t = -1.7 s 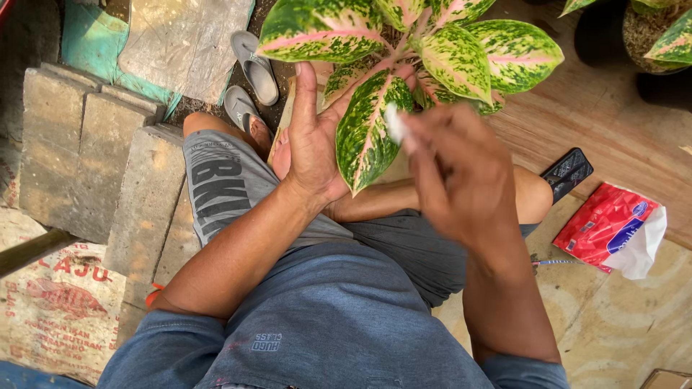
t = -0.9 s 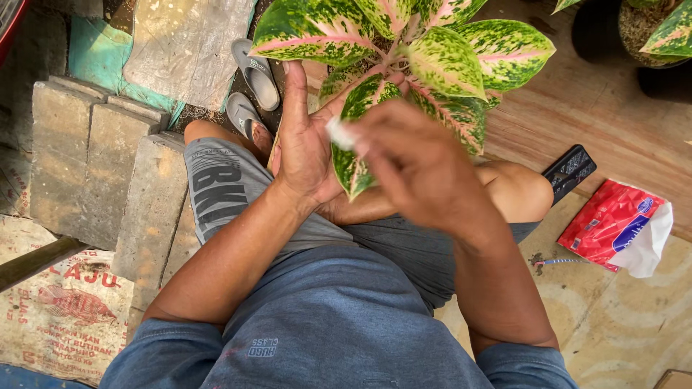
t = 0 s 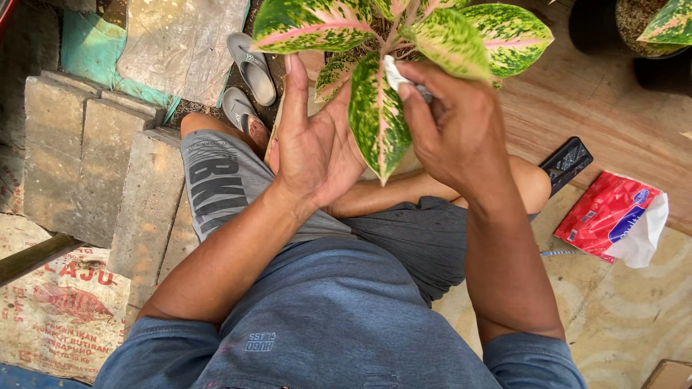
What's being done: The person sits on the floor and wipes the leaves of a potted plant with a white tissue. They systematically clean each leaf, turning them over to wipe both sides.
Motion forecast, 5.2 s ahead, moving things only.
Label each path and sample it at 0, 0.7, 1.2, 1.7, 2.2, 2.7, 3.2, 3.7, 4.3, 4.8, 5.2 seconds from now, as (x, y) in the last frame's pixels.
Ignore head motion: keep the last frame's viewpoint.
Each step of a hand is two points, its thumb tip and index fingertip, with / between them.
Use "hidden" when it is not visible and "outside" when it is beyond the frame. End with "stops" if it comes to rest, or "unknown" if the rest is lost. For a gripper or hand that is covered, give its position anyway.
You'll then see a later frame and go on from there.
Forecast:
crumpled white tissue: (397, 77) (335, 196) (401, 201) (466, 205) (560, 126) (556, 139) (577, 108) (524, 40) (413, 55) (400, 59) (383, 65)
large potted plant with green and pink leaves: (391, 49) (394, 55) (388, 48) (391, 46) (388, 49) (391, 41) (413, 29) (406, 31) (394, 33) (389, 36) (391, 39)
left hand: (285, 63)/(391, 65) (275, 62)/(385, 69) (398, 126)/(410, 125) (390, 117)/(410, 110) (369, 112)/(357, 93) (345, 102)/(337, 96) (334, 198)/(351, 193) (409, 50)/(366, 20) (378, 107)/(384, 41) (379, 110)/(387, 36) (369, 122)/(377, 61)
right hand: (410, 93)/(403, 75) (358, 217)/(341, 199) (458, 80)/(463, 71) (496, 219)/(479, 200) (590, 139)/(567, 132) (584, 149)/(567, 147) (571, 123)/(595, 97) (521, 53)/(547, 11) (412, 60)/(413, 38) (402, 65)/(400, 43) (389, 75)/(383, 56)

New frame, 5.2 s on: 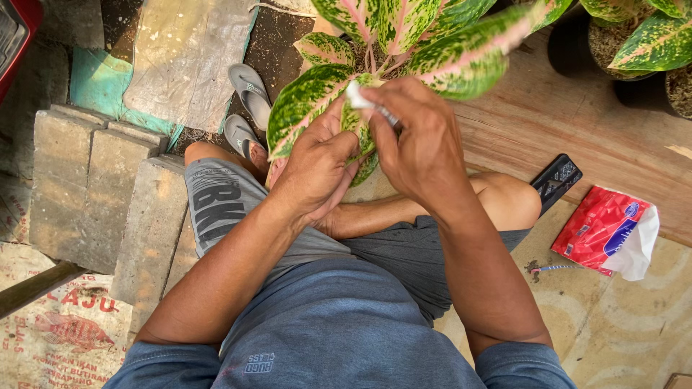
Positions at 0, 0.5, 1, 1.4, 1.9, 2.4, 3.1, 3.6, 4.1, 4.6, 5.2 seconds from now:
crumpled white tissue: (363, 98) (362, 126) (354, 135) (381, 88) (432, 178) (554, 148) (463, 236) (455, 257) (503, 162) (425, 106) (421, 115)
large potted plant with green and pink leaves: (373, 73) (377, 75) (378, 72) (377, 66) (381, 66) (389, 62) (381, 68) (402, 91) (420, 82) (416, 80) (410, 82)
left hand: (356, 148)/(361, 93) (363, 136)/(371, 79) (343, 101)/(363, 80) (347, 100)/(359, 86) (354, 98)/(355, 64) (243, 15)/(250, 32) (331, 67)/(340, 59) (366, 136)/(372, 128) (343, 186)/(353, 194) (394, 127)/(407, 97) (377, 162)/(393, 96)
right hand: (368, 107)/(363, 91) (380, 126)/(371, 109) (369, 155)/(358, 136) (384, 88)/(378, 71) (439, 180)/(425, 159) (562, 161)/(573, 136) (470, 240)/(459, 227) (466, 263)/(451, 250) (502, 179)/(507, 154) (429, 116)/(429, 98) (413, 130)/(407, 108)

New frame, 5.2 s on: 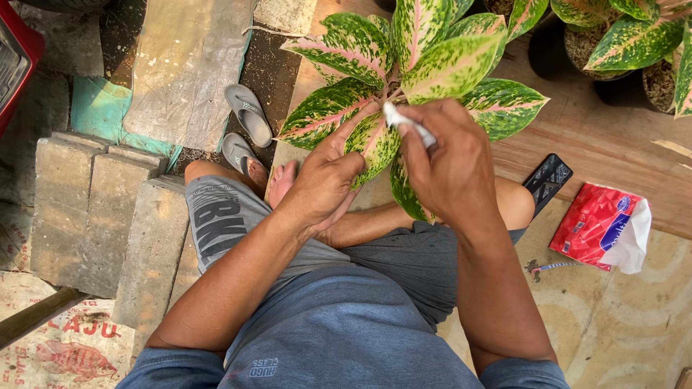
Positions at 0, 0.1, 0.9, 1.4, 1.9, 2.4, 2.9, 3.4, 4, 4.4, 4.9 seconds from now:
crumpled white tissue: (403, 120) (394, 115) (370, 142) (401, 123) (392, 115) (383, 172) (352, 168) (392, 114) (376, 121) (360, 256) (338, 205)
left hand: (368, 167)/(378, 106) (369, 165)/(380, 104) (367, 159)/(369, 109) (366, 168)/(378, 106) (364, 164)/(375, 106) (354, 133)/(374, 107) (318, 102)/(374, 106) (306, 91)/(388, 95) (301, 91)/(374, 92) (221, 110)/(289, 106) (324, 188)/(337, 185)
right hand: (397, 134)/(390, 115) (395, 124)/(391, 104) (384, 139)/(376, 120) (400, 137)/(393, 120) (394, 120)/(390, 104) (390, 178)/(378, 157) (364, 180)/(351, 162) (393, 117)/(388, 101) (376, 129)/(369, 110) (368, 258)/(350, 251) (339, 210)/(334, 191)

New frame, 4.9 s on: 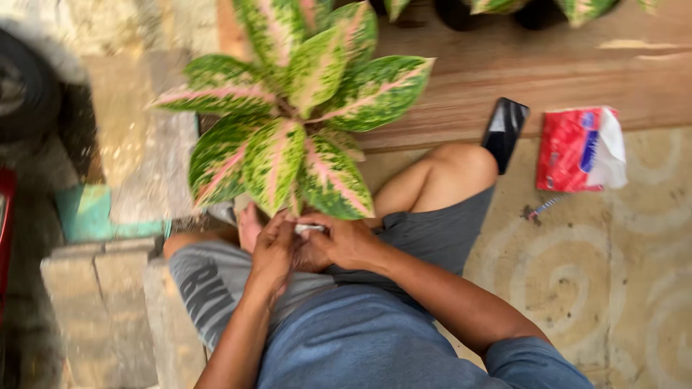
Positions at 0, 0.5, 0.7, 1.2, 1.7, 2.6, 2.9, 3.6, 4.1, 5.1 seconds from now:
crumpled white tissue: (307, 229) hidden hidden hidden hidden (528, 207) (528, 210) (529, 216) (529, 221) (329, 254)
large potted plant with green and pink leaves: (294, 119) (299, 122) (302, 125) (319, 132) (490, 171) outside outside outside stops
small potted plant with green and pink leaves: (568, 11) (568, 11) (568, 11) (568, 11) (568, 11) (568, 11) (568, 11) (568, 11) (602, 29) (323, 115)
left hand: (289, 218)/(303, 210) (271, 174)/(270, 160) (282, 170)/(276, 151) (288, 178)/(286, 165) (347, 172)/(345, 163) (538, 210)/(544, 193) (517, 215)/(520, 203) (538, 212)/(547, 200) (534, 219)/(541, 207) (324, 246)/(326, 230)
right hand: (306, 235)/(297, 218) (354, 114)/(352, 103) (343, 126)/(342, 114) (369, 158)/(374, 143) (502, 188)/(491, 175) outside outside (663, 30)/(632, 44) (600, 67)/(587, 63) (358, 156)/(355, 145)

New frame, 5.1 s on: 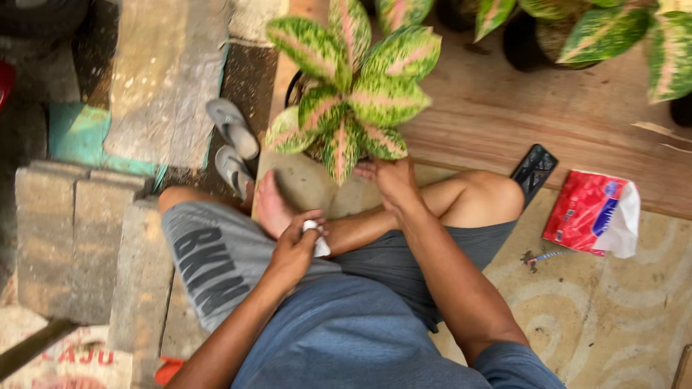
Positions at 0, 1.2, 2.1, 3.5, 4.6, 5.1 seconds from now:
crumpled white tissue: (317, 238) (321, 202) (347, 101) (323, 107) (333, 165) (335, 90)
small potted plant with green and pink leaves: (346, 97) (352, 98) (349, 86) (349, 83) (349, 92) (341, 84)
left hand: (315, 229)/(320, 213) (316, 209)/(316, 194) (330, 126)/(333, 96) (326, 143)/(336, 98) (291, 99)/(323, 86) (275, 95)/(324, 83)
right hand: (371, 149)/(370, 137) (337, 208)/(335, 188) (347, 108)/(350, 94) (335, 113)/(316, 102) (348, 175)/(333, 164) (346, 100)/(338, 86)

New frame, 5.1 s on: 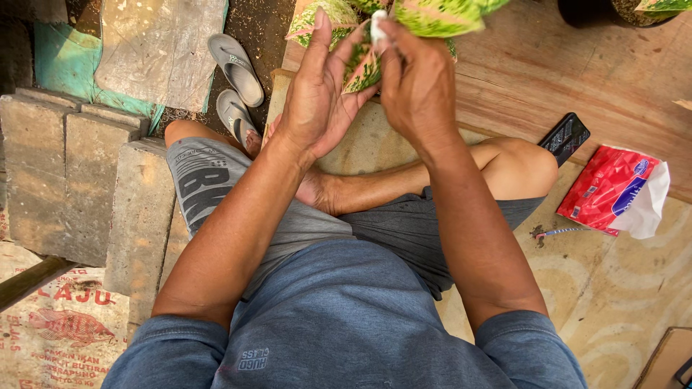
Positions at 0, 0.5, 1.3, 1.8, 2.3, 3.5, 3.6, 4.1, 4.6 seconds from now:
crumpled white tissue: (379, 28) (385, 34) (361, 185) (420, 118) (388, 56) (362, 98) (381, 68) (385, 61) (380, 60)
small potted plant with green and pink leaves: (384, 22) (382, 22) (402, 38) (386, 42) (392, 38) (387, 41) (387, 41) (381, 43) (384, 36)
left hand: (312, 22)/(364, 17) (289, 16)/(375, 15) (285, 51)/(331, 54) (346, 99)/(322, 70) (326, 76)/(353, 65) (307, 57)/(376, 54) (305, 59)/(376, 57) (302, 55)/(381, 58) (303, 54)/(382, 53)
right hand: (391, 43)/(383, 24) (393, 47)/(387, 30) (383, 190)/(362, 179) (423, 128)/(419, 108) (400, 63)/(400, 59) (384, 100)/(367, 88) (391, 86)/(377, 72) (396, 64)/(387, 49) (393, 68)/(376, 51)

